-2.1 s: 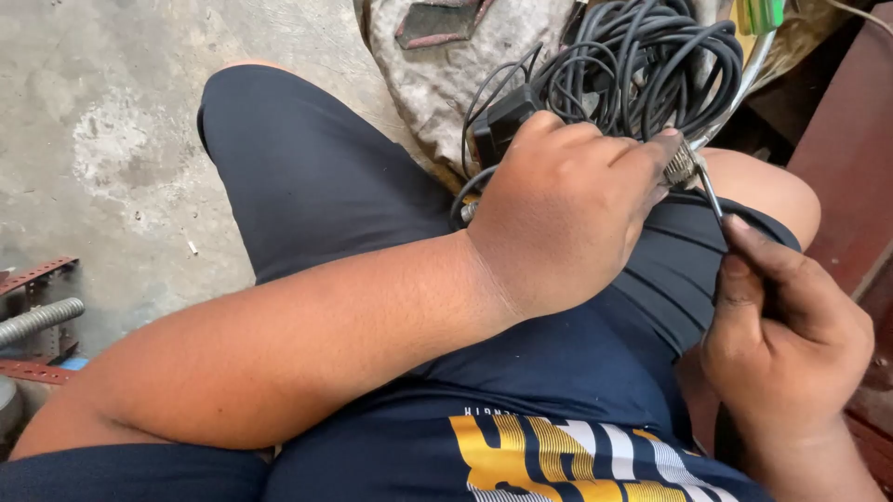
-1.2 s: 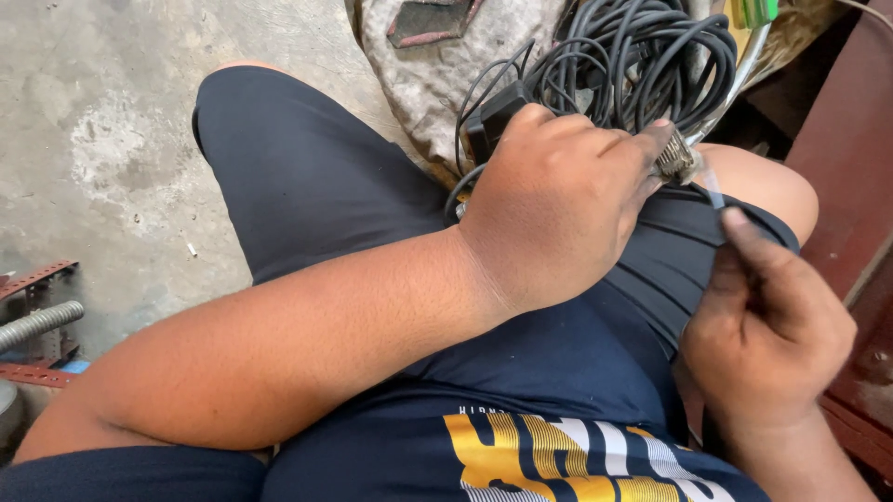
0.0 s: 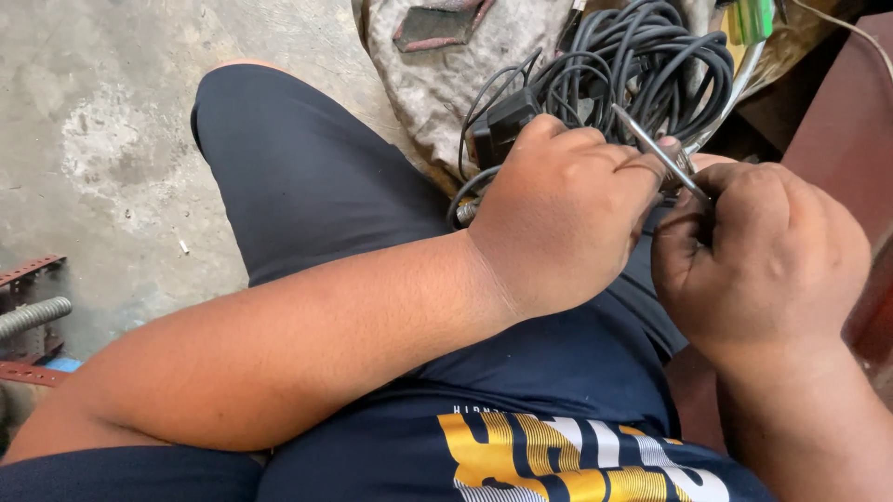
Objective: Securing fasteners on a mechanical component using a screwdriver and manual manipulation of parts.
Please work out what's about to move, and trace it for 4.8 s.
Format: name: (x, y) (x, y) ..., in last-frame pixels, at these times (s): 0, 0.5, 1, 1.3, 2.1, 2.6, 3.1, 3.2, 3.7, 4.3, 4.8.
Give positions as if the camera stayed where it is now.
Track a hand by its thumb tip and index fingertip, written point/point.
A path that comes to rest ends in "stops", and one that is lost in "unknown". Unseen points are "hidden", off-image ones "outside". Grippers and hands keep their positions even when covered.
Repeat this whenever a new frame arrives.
screwdriver: (684, 177) (705, 172) (694, 144) (707, 143) (699, 181) (748, 174) (727, 166) (734, 164) (737, 164) (724, 207) (720, 216)
pump assembly with threaded metal pipe: (667, 179) (666, 166) (677, 148) (679, 155) (653, 165) (656, 163) (659, 164) (660, 165) (660, 165) (649, 159) (649, 160)
left hand: (636, 183)/(633, 200) (652, 181)/(669, 134) (636, 165)/(647, 173) (656, 160)/(651, 168) (652, 189)/(673, 129) (665, 183)/(681, 125) (663, 184)/(680, 127) (665, 183)/(680, 128) (667, 183)/(678, 128) (659, 179)/(661, 131) (653, 178)/(657, 132)
right hand: (704, 202)/(710, 179) (710, 177)/(721, 167) (703, 168)/(718, 171) (709, 180)/(735, 164) (659, 179)/(658, 190) (694, 176)/(709, 132) (695, 168)/(691, 168) (699, 167)/(700, 172) (708, 167)/(704, 170) (755, 219)/(759, 226) (743, 222)/(745, 229)

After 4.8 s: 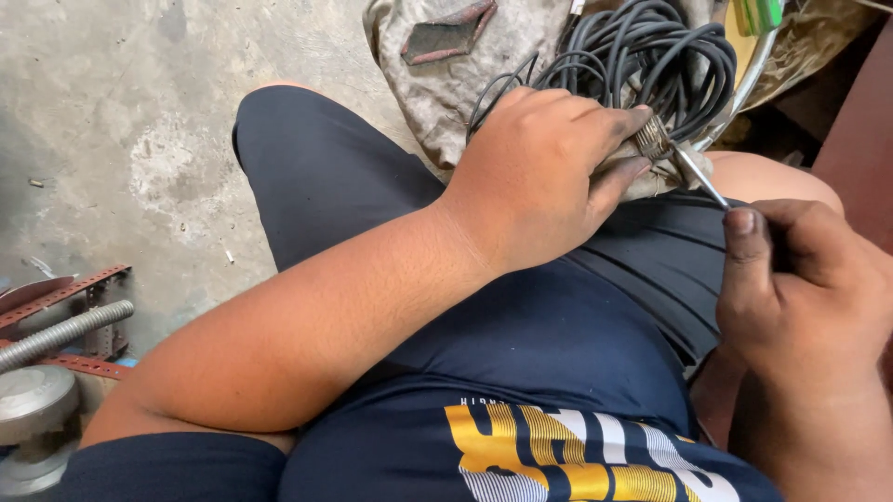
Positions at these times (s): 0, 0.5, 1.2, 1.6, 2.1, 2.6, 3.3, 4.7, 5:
screwdriver: (721, 202) (703, 205) (709, 201) (711, 198) (692, 205) (722, 140) (662, 137) (662, 135) (698, 130)
left hand: (637, 163)/(640, 118) (637, 161)/(641, 114) (640, 164)/(644, 116) (638, 165)/(643, 118) (639, 166)/(644, 114) (617, 182)/(644, 120) (622, 187)/(612, 167) (617, 180)/(599, 174) (615, 183)/(640, 125)
right hand: (745, 206)/(749, 214) (724, 214)/(725, 220) (728, 207)/(724, 220) (732, 208)/(734, 215) (711, 219)/(713, 231) (668, 154)/(687, 150) (673, 161)/(709, 172) (684, 169)/(708, 144) (693, 156)/(716, 136)

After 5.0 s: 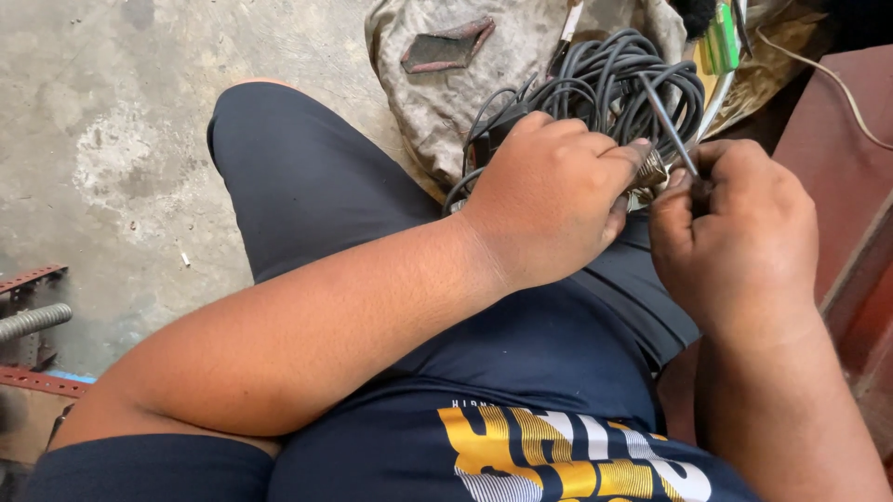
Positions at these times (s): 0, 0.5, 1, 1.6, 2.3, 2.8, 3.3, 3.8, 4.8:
screwdriver: (685, 156) (698, 221) (638, 249) (657, 241) (640, 239) (698, 210) (639, 168) (672, 165) (714, 192)
left hand: (614, 200)/(639, 148) (621, 196)/(674, 145) (622, 197)/(654, 140) (621, 200)/(653, 144) (625, 188)/(651, 132) (624, 202)/(654, 149) (626, 199)/(656, 147) (624, 211)/(658, 150) (631, 195)/(657, 135)
right hand: (681, 179)/(700, 163) (696, 234)/(670, 231) (634, 273)/(621, 229) (657, 258)/(644, 218) (637, 253)/(630, 212) (651, 202)/(673, 180) (664, 199)/(690, 219) (680, 196)/(709, 205) (677, 194)/(672, 178)

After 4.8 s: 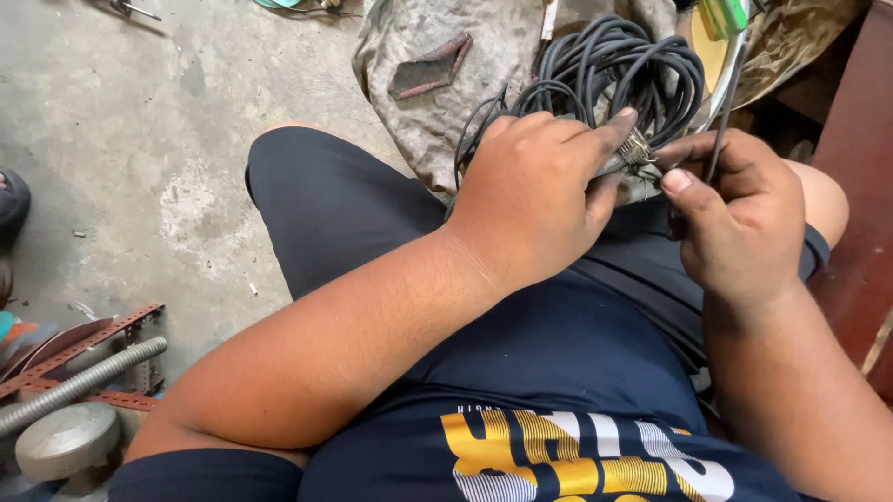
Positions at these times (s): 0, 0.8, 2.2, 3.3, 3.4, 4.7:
screwdriver: (713, 165) (686, 153) (684, 138) (703, 177) (703, 177) (684, 157)
pump assembly with threaded metal pipe: (619, 158) (616, 159) (650, 157) (628, 154) (623, 156) (649, 138)
left hand: (613, 182)/(629, 117) (615, 181)/(633, 118) (627, 186)/(648, 117) (638, 177)/(641, 117) (637, 176)/(637, 122) (628, 171)/(648, 110)
right hand: (671, 173)/(667, 156) (647, 159)/(649, 162) (688, 148)/(696, 150) (719, 185)/(695, 164) (724, 185)/(700, 167) (672, 153)/(675, 143)

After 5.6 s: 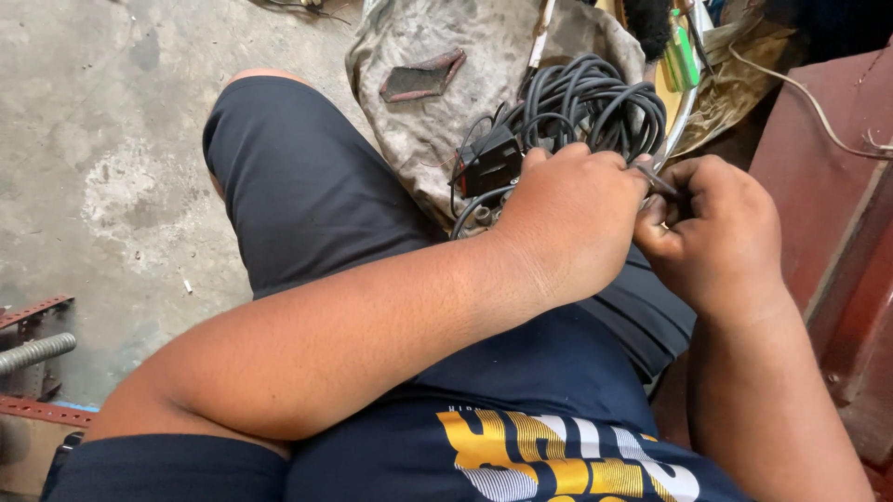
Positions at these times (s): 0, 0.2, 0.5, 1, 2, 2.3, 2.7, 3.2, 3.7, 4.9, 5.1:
screwdriver: (667, 188) (688, 188) (676, 201) (670, 176) (689, 180) (690, 184) (693, 195) (633, 195) (642, 168) (666, 155) (655, 176)
pump assembly with threaded metal pipe: (645, 192) (650, 187) (645, 197) (643, 180) (611, 195) (604, 195) (602, 191) (596, 200) (588, 234) (567, 198) (584, 194)
strip of white thread tape: hidden hidden hidden hidden hidden (642, 196) (623, 195) (602, 193) (605, 191) hidden hidden
left hand: (614, 209)/(633, 198) (606, 216)/(645, 166) (611, 211)/(647, 160) (611, 200)/(606, 221) (601, 212)/(625, 162) (597, 213)/(624, 160) (600, 205)/(622, 153) (589, 217)/(617, 170) (575, 247)/(608, 177) (577, 213)/(575, 165) (587, 206)/(606, 150)
right hand: (661, 208)/(670, 192) (677, 214)/(683, 202) (666, 205)/(672, 183) (663, 200)/(684, 189) (655, 208)/(655, 205) (656, 196)/(665, 199) (641, 191)/(643, 181) (618, 192)/(612, 198) (631, 169)/(623, 181) (634, 175)/(637, 115) (595, 192)/(596, 167)

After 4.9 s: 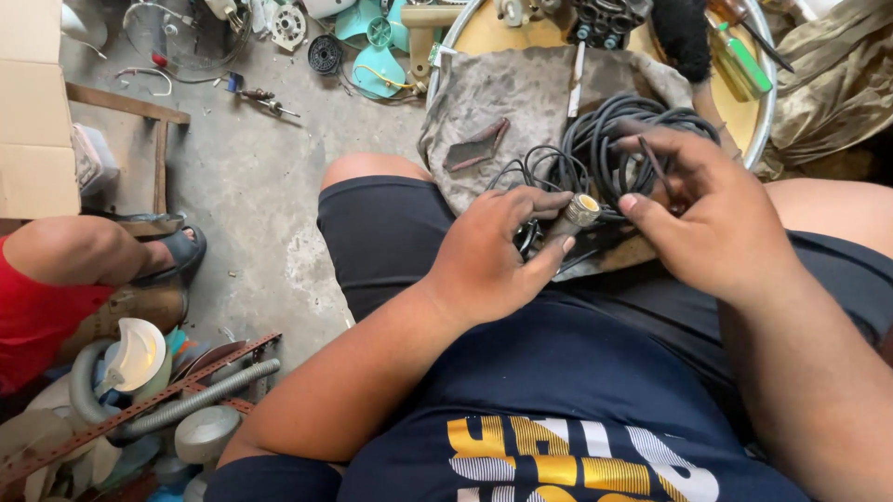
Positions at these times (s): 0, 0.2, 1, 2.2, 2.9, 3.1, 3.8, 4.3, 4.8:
screwdriver: (660, 176) (651, 197) (663, 240) (652, 247) (646, 230) (652, 221) (653, 195) (663, 223) (644, 232)
pump assembly with threaded metal pipe: (560, 229) (560, 226) (568, 267) (559, 277) (545, 258) (544, 260) (541, 242) (599, 239) (555, 218)
left hand: (567, 242)/(566, 199) (566, 235)/(573, 185) (594, 193)/(578, 206) (595, 221)/(580, 221) (559, 284)/(549, 224) (551, 286)/(549, 232) (553, 261)/(539, 218) (606, 256)/(601, 212) (564, 220)/(554, 228)
right hand: (629, 199)/(622, 144) (592, 219)/(592, 197) (602, 243)/(605, 227) (600, 276)/(608, 224) (586, 267)/(585, 236) (594, 235)/(589, 236) (622, 223)/(632, 174) (614, 239)/(623, 209) (650, 237)/(635, 204)

